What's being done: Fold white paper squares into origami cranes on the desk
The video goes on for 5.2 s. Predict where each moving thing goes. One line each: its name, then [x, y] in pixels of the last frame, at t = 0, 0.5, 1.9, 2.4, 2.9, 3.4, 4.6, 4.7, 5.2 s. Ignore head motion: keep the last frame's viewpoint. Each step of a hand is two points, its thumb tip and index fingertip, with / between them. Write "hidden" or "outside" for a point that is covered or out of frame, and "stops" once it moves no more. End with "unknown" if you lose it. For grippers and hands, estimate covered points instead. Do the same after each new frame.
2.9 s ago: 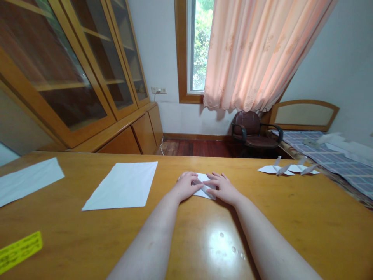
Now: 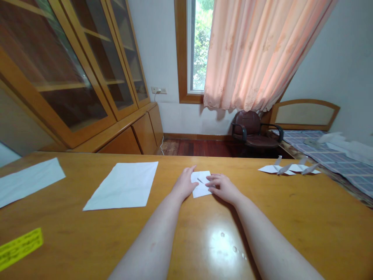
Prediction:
left hand: [196, 183]/[197, 165] [199, 182]/[201, 177] [197, 178]/[201, 176] [201, 177]/[202, 174] [200, 179]/[201, 171] [199, 179]/[198, 165] [198, 179]/[198, 165] [198, 179]/[198, 165] [195, 181]/[195, 166]
right hand: [209, 189]/[205, 187] [208, 192]/[204, 184] [212, 182]/[203, 179] [211, 180]/[207, 177] [210, 181]/[210, 182] [209, 185]/[209, 185] [209, 185]/[209, 187] [209, 184]/[209, 187] [211, 183]/[212, 181]

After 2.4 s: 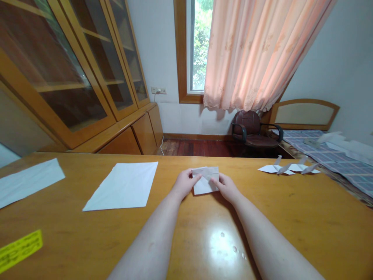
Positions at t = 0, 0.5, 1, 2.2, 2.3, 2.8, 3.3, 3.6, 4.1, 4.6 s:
left hand: [201, 177]/[201, 174] [200, 179]/[201, 171] [199, 179]/[198, 165] [198, 179]/[197, 165] [198, 179]/[198, 165] [195, 181]/[195, 166] [198, 184]/[203, 176] [205, 199]/[204, 176] [205, 188]/[204, 178] [202, 183]/[201, 183]
right hand: [211, 180]/[207, 177] [210, 181]/[210, 182] [209, 185]/[208, 185] [209, 185]/[209, 187] [209, 184]/[209, 187] [211, 183]/[212, 181] [211, 183]/[207, 179] [207, 192]/[205, 180] [207, 189]/[204, 180] [209, 184]/[206, 185]

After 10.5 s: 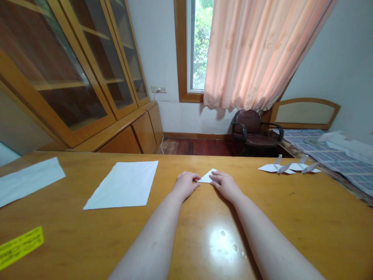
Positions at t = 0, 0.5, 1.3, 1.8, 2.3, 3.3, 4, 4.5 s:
folded white origami paper: [207, 177] [208, 176] [211, 178] [206, 188] [208, 189] [205, 193] [206, 191] [210, 193]
left hand: [199, 184]/[201, 180] [198, 181]/[201, 181] [202, 186]/[205, 186] [206, 196]/[210, 188] [206, 193]/[209, 188] [202, 184]/[205, 181] [200, 180]/[205, 181] [207, 186]/[205, 184]
right hand: [211, 182]/[208, 176] [211, 182]/[209, 176] [216, 179]/[213, 173] [210, 184]/[208, 176] [211, 183]/[211, 176] [210, 185]/[211, 184] [211, 181]/[211, 180] [213, 182]/[211, 184]

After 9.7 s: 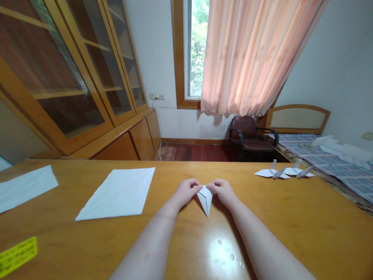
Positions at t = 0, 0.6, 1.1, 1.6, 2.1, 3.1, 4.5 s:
folded white origami paper: [205, 199] [204, 201] [205, 200] [206, 198] [207, 196] [203, 196] [205, 190]
left hand: [202, 187]/[201, 190] [202, 188]/[201, 191] [201, 187]/[202, 191] [198, 186]/[200, 190] [199, 185]/[203, 184] [199, 183]/[199, 187] [198, 190]/[203, 180]
right hand: [207, 186]/[209, 190] [203, 191]/[206, 193] [205, 190]/[205, 192] [206, 188]/[206, 191] [208, 184]/[208, 188] [204, 188]/[204, 191] [206, 186]/[207, 181]

